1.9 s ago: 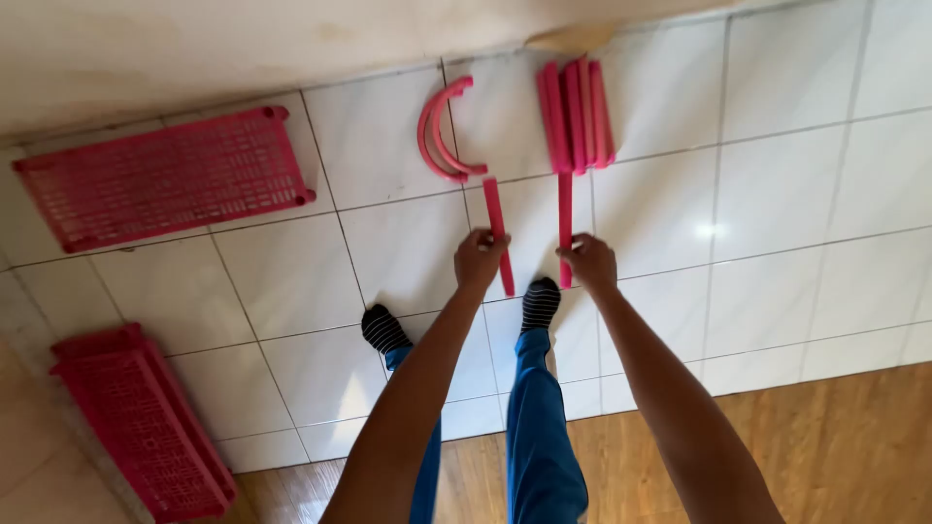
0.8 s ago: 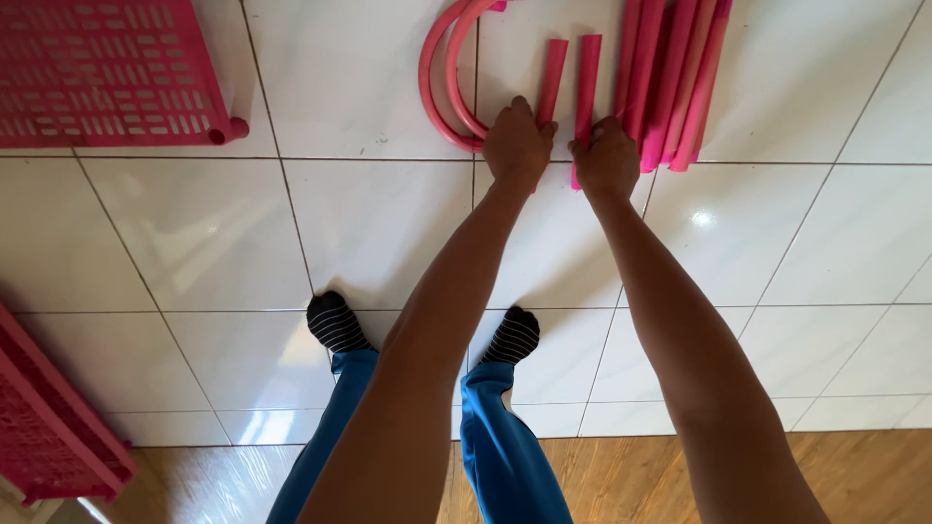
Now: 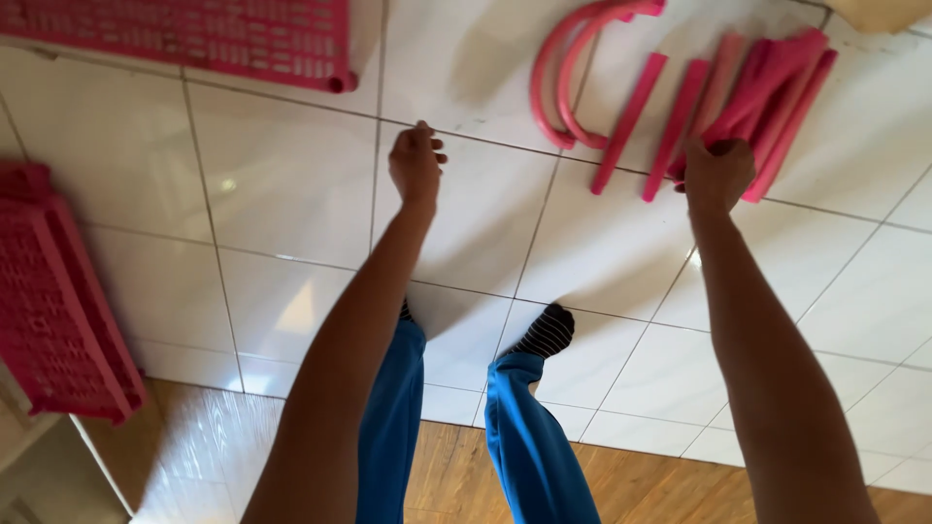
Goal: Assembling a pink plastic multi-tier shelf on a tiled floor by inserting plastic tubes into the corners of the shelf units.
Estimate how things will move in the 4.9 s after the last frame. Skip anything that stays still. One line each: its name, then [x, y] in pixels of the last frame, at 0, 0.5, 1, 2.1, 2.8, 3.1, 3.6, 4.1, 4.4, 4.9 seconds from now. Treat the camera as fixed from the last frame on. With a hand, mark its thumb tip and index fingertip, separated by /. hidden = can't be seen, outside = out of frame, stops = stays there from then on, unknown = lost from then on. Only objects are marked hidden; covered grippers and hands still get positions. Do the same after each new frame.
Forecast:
pink plastic tube: [628, 124] [628, 124] [628, 124] [628, 124] [628, 124] [628, 124] [628, 124] [628, 124] [638, 95] [604, 116]
pink plastic tube: [754, 99] [557, 54] [454, 109] [413, 124] [372, 139] [361, 150] [374, 142] [356, 211] stops
pink perforated shelf panel: [182, 29] [182, 29] [182, 29] [182, 29] [213, 84] [219, 81] [240, 77] [260, 97] [262, 111] [243, 138]
left hand: [424, 122]/[435, 136] [376, 95]/[388, 108] [388, 100]/[397, 103] [392, 95]/[404, 101] [391, 93]/[407, 104] [399, 100]/[413, 109] [411, 116]/[419, 114] [374, 145]/[385, 148] [375, 157]/[381, 157] [380, 153]/[369, 167]
right hand: [692, 143]/[703, 147] [526, 88]/[540, 87] [446, 92]/[453, 93] [428, 106]/[429, 102] [393, 120]/[390, 109] [382, 127]/[385, 121] [389, 122]/[395, 116] [596, 119]/[615, 104] [624, 126]/[651, 110] [580, 108]/[592, 113]

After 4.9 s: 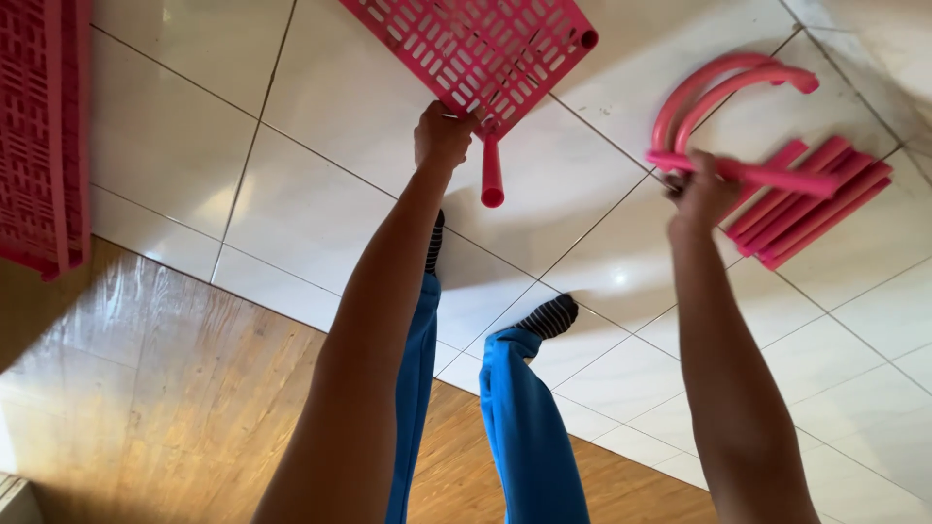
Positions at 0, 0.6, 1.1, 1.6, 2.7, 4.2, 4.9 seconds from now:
pink plastic tube: [743, 172] [634, 80] [630, 74] [622, 44] hidden outside outside
pink plastic tube: [779, 160] [779, 160] [779, 160] [779, 160] [696, 160] outside outside
pink perforated shelf panel: [473, 47] [485, 57] [481, 56] [481, 65] [461, 47] outside outside
left hand: [486, 110]/[462, 118] [493, 119]/[468, 124] [495, 124]/[473, 127] [487, 112]/[475, 125] [583, 121]/[563, 143] [327, 7]/outside [335, 0]/outside
right hand: [694, 150]/[699, 159] [594, 59]/[603, 52] [593, 58]/[603, 54] [609, 73]/[632, 63] [644, 196]/[664, 193] outside outside

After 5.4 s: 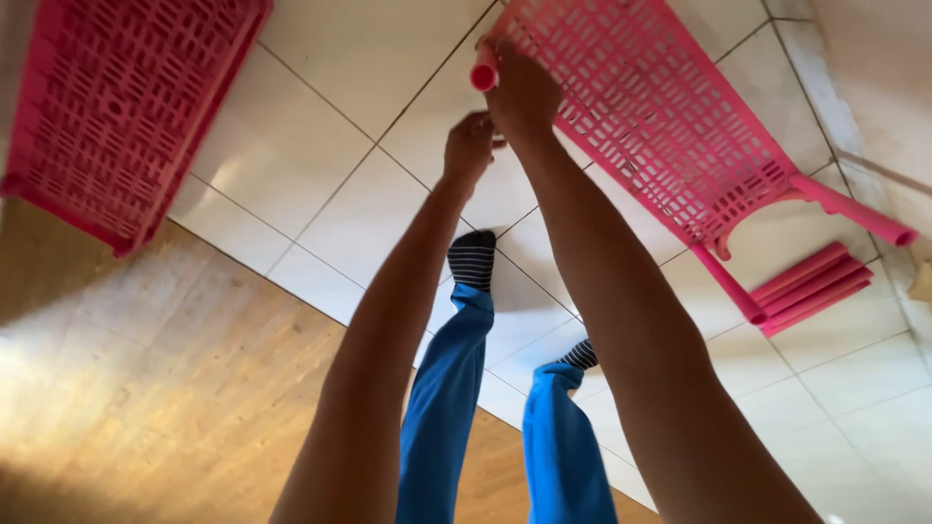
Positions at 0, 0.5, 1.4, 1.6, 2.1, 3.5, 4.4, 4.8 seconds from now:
pink plastic tube: [486, 65] hidden hidden [446, 120] stops
pink plastic tube: hidden hidden [826, 347] [838, 353] [865, 322] [591, 28] outside outside
pink perforated shelf panel: [641, 116] [641, 116] [641, 116] [641, 116] [641, 116] [599, 132] [521, 125] [533, 215]
left hand: [490, 119]/[499, 116] [554, 185]/[558, 188] [701, 310]/[693, 312] [701, 314]/[694, 316] [744, 355]/[740, 355] [518, 123]/[484, 85] [512, 127]/[474, 94] [505, 134]/[480, 107]
right hand: [490, 70]/[492, 47] [616, 245]/[621, 241] [761, 343]/[782, 351] [769, 347]/[774, 356] [780, 331]/[804, 323] [614, 72]/[622, 19] outside outside

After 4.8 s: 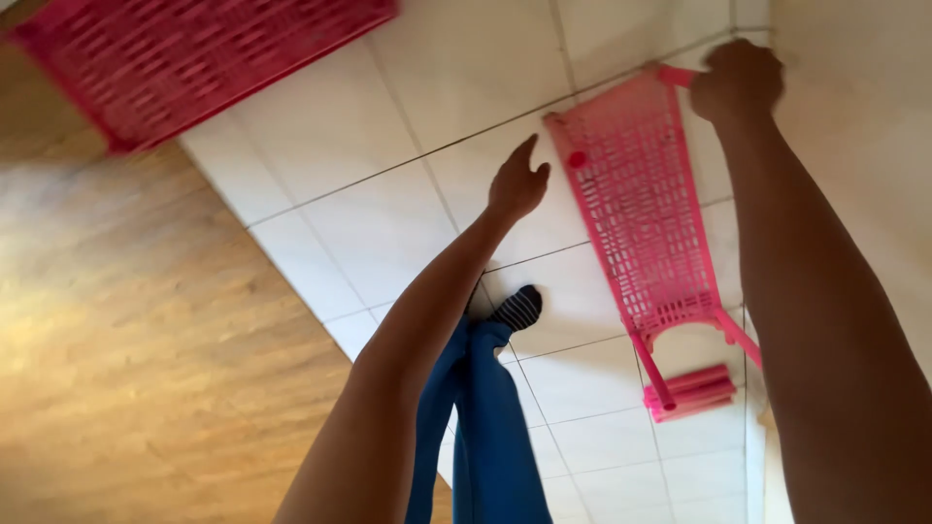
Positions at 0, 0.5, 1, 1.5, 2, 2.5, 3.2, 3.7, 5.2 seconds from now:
pink plastic tube: [687, 79] [702, 162] stops
pink perforated shelf panel: [197, 51] [197, 51] [197, 51] [283, 96] [254, 88] [283, 94] [299, 135] [529, 278] [739, 385]
pink perforated shelf panel: hidden hidden hidden [306, 77] [312, 135] [303, 75] [303, 95] stops
left hand: [547, 160]/[532, 127] [477, 207]/[476, 201] [371, 192]/[377, 189] [344, 178]/[351, 175] [328, 162]/[338, 161] [335, 155]/[343, 137] [279, 155]/[299, 153] [363, 177]/[429, 165] [663, 384]/[641, 378]
right hand: [698, 64]/[736, 52] [656, 80]/[662, 46] [439, 129]/[417, 97] [423, 120]/[414, 108] [421, 143]/[409, 130] [412, 158]/[400, 148] [468, 234]/[469, 226] [711, 373]/[720, 338] [775, 385]/[767, 388]

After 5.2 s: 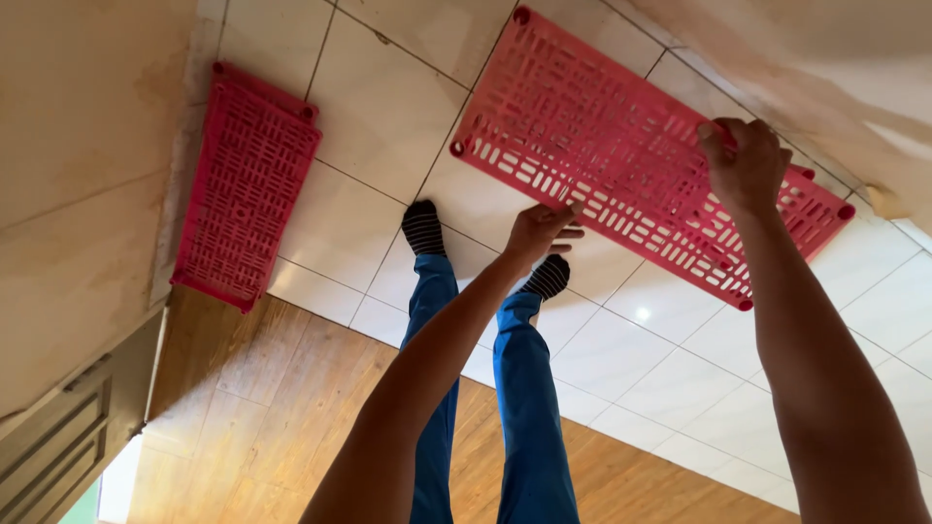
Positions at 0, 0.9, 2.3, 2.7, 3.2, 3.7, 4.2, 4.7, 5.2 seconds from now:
pink perforated shelf panel: [641, 157] [637, 157] [604, 147] [532, 206] [520, 201] [515, 201] [510, 202] [511, 197] [513, 188]
left hand: [577, 208]/[574, 217] [580, 203]/[578, 215] [530, 211]/[529, 204] [425, 196]/[456, 194] [422, 185]/[448, 206] [427, 183]/[455, 188] [423, 183]/[451, 188] [432, 185]/[452, 178] [441, 196]/[461, 187]
right hand: [701, 127]/[715, 135] [704, 128]/[714, 127] [696, 129]/[722, 99] [476, 193]/[471, 155] [464, 87]/[477, 64] [430, 215]/[424, 191] [430, 215]/[419, 189] [423, 207]/[410, 180] [378, 160]/[401, 163]

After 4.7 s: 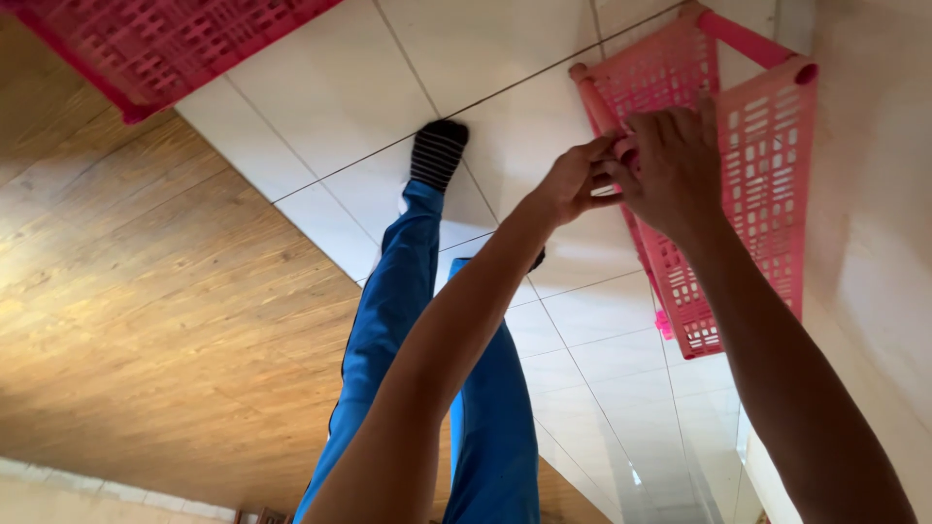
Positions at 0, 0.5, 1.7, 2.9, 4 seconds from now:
pink perforated shelf panel: [724, 215] [727, 207] [706, 231] [702, 237] [709, 234]
left hand: [610, 135]/[631, 142] [598, 150]/[620, 153] [712, 65]/[693, 97] [741, 95]/[707, 134] [735, 86]/[718, 115]
right hand: [611, 162]/[630, 126] [617, 79]/[623, 96] [887, 18]/[809, 54] [847, 33]/[766, 85] [892, 18]/[803, 65]

